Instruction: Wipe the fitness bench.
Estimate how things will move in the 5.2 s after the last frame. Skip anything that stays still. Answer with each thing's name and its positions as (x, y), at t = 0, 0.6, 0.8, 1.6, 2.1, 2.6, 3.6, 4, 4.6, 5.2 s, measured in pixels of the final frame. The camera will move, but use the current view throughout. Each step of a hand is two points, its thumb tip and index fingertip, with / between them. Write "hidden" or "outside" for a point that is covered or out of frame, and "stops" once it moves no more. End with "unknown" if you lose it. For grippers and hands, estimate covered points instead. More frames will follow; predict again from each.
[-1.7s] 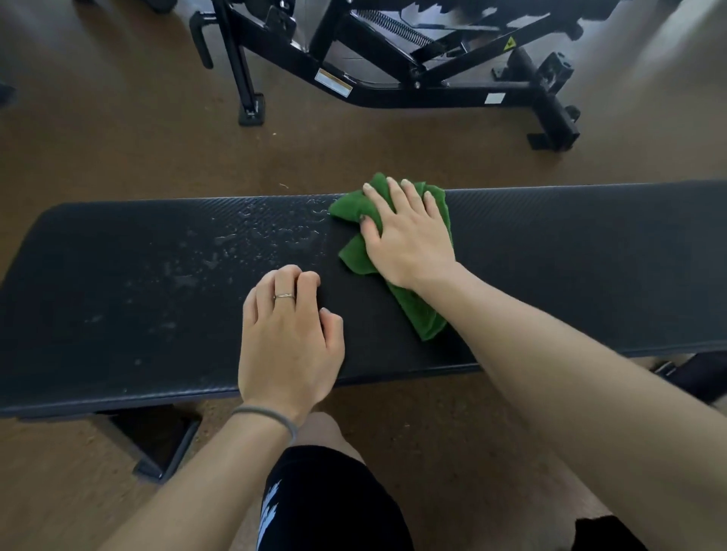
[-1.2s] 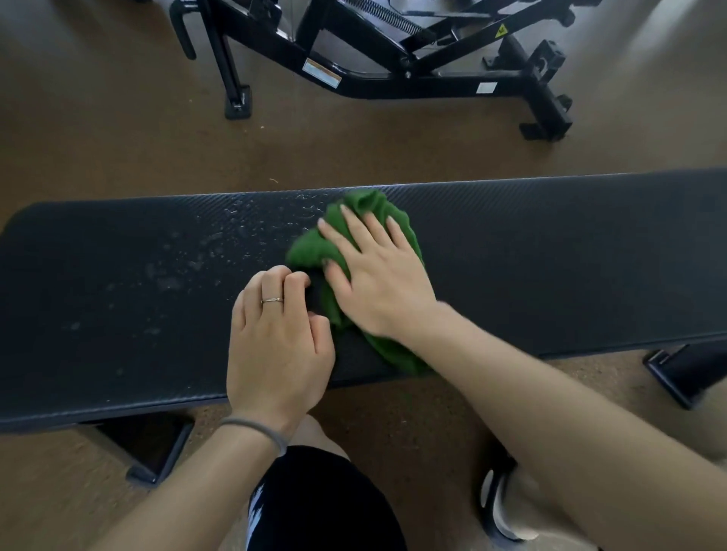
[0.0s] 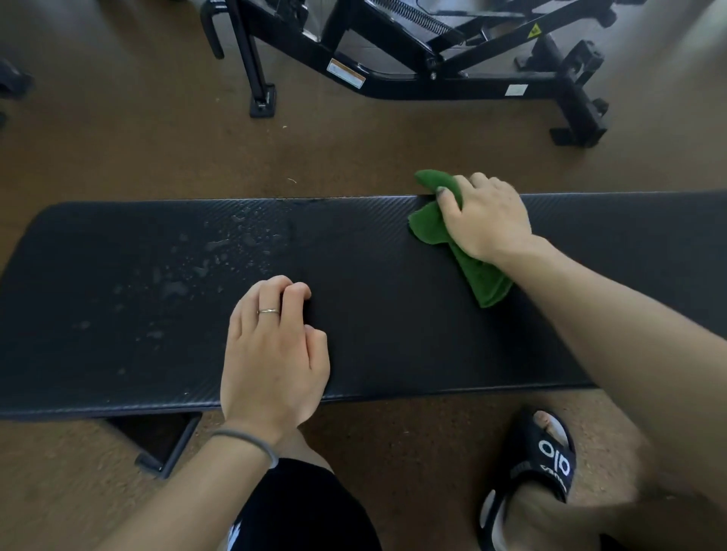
green cleaning cloth: (460, 233) (337, 242) (457, 241) (497, 300) (310, 280) (280, 278) (322, 243) (246, 225) (262, 238) (231, 284)
left hand: (302, 325)/(298, 299) (300, 328)/(295, 299) (300, 326)/(297, 299) (302, 326)/(302, 302) (133, 327)/(131, 310) (139, 328)/(138, 308) (133, 326)/(133, 307) (130, 327)/(133, 306) (134, 322)/(135, 305) (72, 321)/(73, 301)
right hand: (445, 189)/(456, 196) (338, 220)/(339, 189) (440, 215)/(444, 186) (460, 307)/(475, 263) (280, 283)/(288, 238) (246, 273)/(245, 232) (295, 215)/(301, 189) (209, 186)/(236, 205) (214, 218)/(237, 195) (191, 291)/(178, 249)

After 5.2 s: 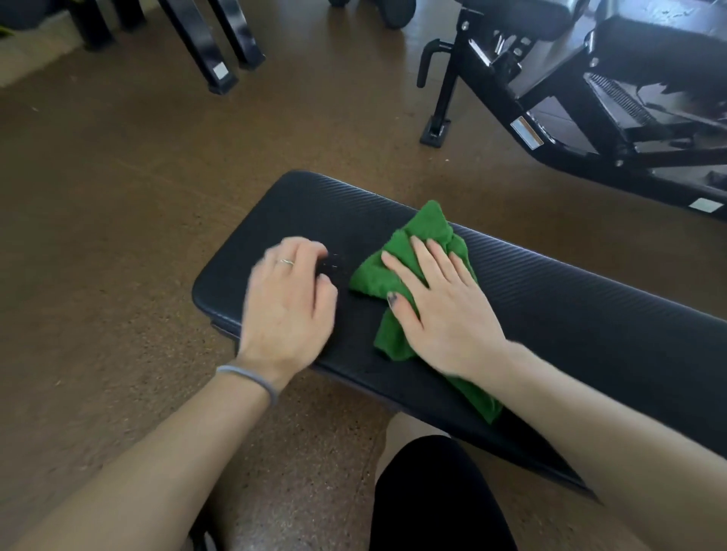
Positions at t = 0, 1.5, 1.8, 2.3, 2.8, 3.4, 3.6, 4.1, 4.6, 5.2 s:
green cleaning cloth: (423, 293) (253, 299) (235, 290) (239, 292) (323, 209) (336, 225) (294, 223) (306, 223) (458, 273) (313, 288)
left hand: (306, 270)/(305, 254) (175, 259)/(222, 257) (161, 260)/(215, 263) (149, 272)/(197, 266) (198, 256)/(210, 246) (203, 259)/(226, 257) (203, 260)/(224, 254) stops
right hand: (391, 284)/(388, 244) (235, 333)/(211, 291) (254, 342)/(217, 300) (222, 338)/(203, 313) (301, 178)/(314, 162) (309, 199)/(328, 169) (269, 223)/(281, 189) (286, 216)/(285, 187) (437, 246)/(446, 215) (294, 290)/(296, 249)

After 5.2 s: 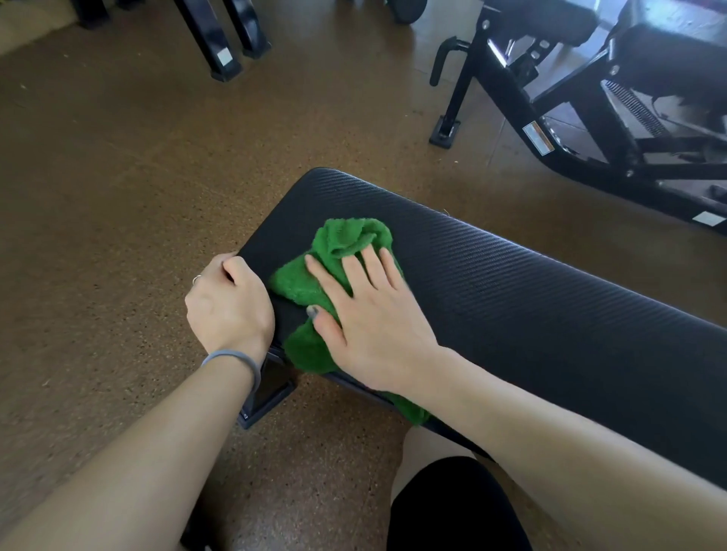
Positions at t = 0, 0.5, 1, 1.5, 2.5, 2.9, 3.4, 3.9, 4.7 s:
green cleaning cloth: (341, 298) (401, 237) (469, 266) (337, 300) (502, 295) (400, 326) (252, 274) (315, 343) (105, 86)
left hand: (219, 268)/(249, 257) (219, 269)/(249, 259) (221, 266)/(252, 260) (212, 267)/(246, 254) (215, 267)/(253, 267) (216, 263)/(251, 267) (160, 251)/(226, 259) (157, 265)/(212, 276) (51, 61)/(57, 9)
right hand: (322, 300)/(322, 254) (389, 213)/(389, 185) (446, 228)/(465, 204) (316, 318)/(311, 271) (485, 275)/(508, 243) (382, 332)/(393, 281) (239, 305)/(230, 262) (352, 385)/(305, 367) outside/(59, 38)

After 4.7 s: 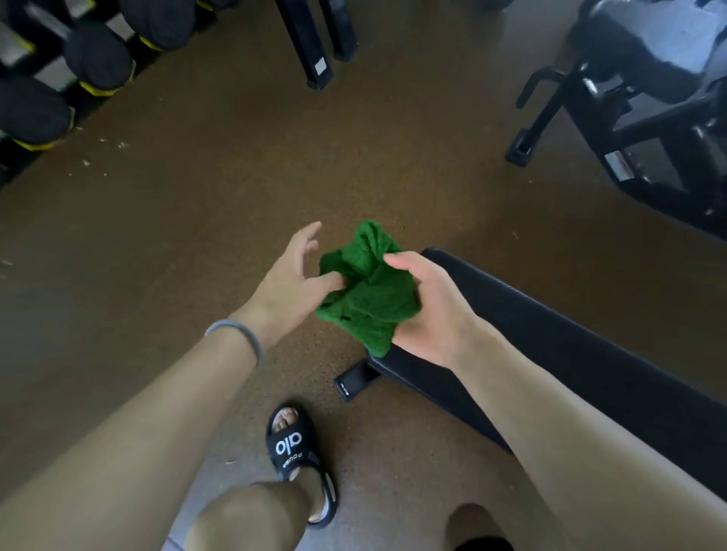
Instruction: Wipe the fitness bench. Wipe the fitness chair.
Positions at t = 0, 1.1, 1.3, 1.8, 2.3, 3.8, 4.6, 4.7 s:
green cleaning cloth: (369, 289) outside outside outside outside (659, 27) (670, 28) (659, 23)
left hand: (344, 275)/(331, 226) outside outside outside outside outside/(627, 8) stops
right hand: (378, 260)/(346, 261) outside outside outside outside (635, 12)/(659, 10) (653, 4)/(672, 2) (637, 5)/(655, 4)

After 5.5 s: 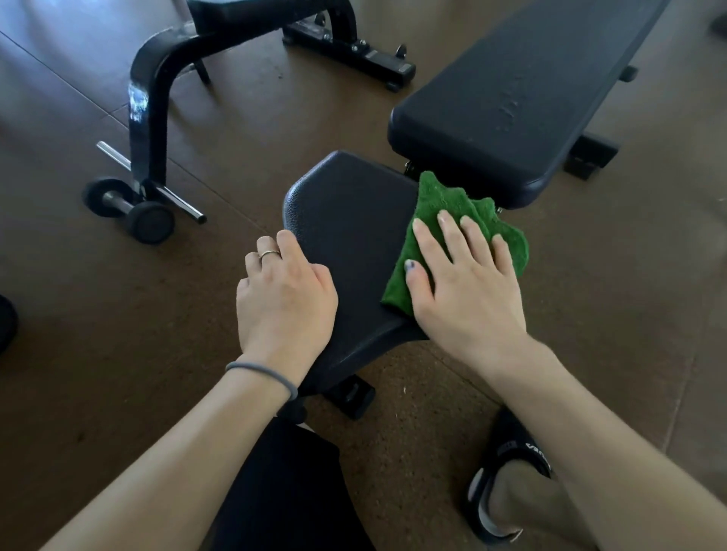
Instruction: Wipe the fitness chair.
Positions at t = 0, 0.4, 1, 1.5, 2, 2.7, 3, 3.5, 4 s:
green cleaning cloth: (452, 244) (463, 234) (464, 245) (422, 240) (335, 292) (333, 317) (328, 307) (446, 264) (450, 271)
left hand: (303, 266)/(286, 251) (301, 260)/(287, 244) (302, 260)/(285, 244) (290, 258)/(281, 237) (198, 307)/(223, 289) (204, 303)/(266, 301) (182, 304)/(254, 308) (284, 259)/(284, 254) (326, 263)/(323, 253)
right hand: (413, 253)/(420, 214) (426, 221)/(437, 190) (436, 229)/(447, 198) (363, 232)/(367, 195) (261, 340)/(248, 297) (276, 353)/(269, 303) (253, 333)/(257, 279) (423, 276)/(419, 243) (418, 263)/(414, 229)

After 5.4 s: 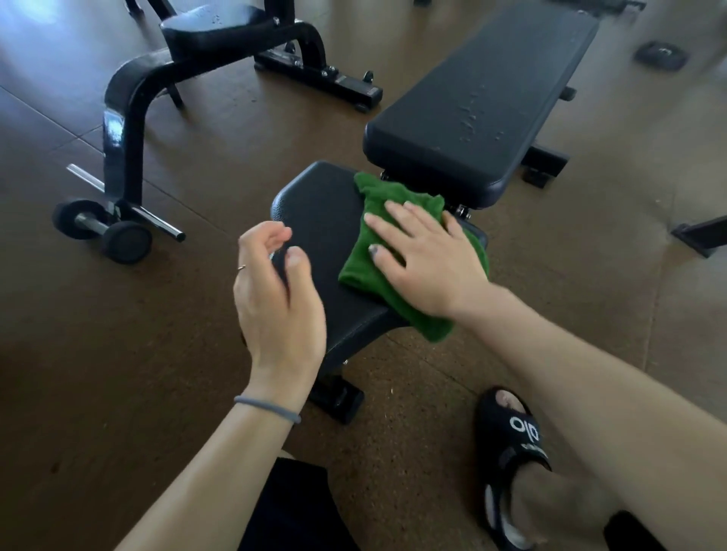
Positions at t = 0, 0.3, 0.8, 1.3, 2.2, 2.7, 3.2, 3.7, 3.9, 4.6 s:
green cleaning cloth: (409, 248) (426, 243) (484, 270) (582, 98) (451, 120) (487, 132) (462, 149) (470, 143) (431, 139) (418, 141)
left hand: (292, 250)/(293, 230) (385, 251)/(370, 223) (508, 191)/(490, 165) (526, 91)/(505, 79) (469, 97)/(445, 77) (504, 116)/(467, 99) (463, 120)/(432, 105) (476, 123)/(442, 106) (434, 111)/(402, 99) (424, 112)/(388, 103)
right hand: (376, 240)/(372, 208) (413, 207)/(419, 186) (491, 240)/(466, 253) (587, 94)/(556, 103) (494, 84)/(479, 81) (483, 74)/(463, 76) (477, 93)/(451, 91) stops

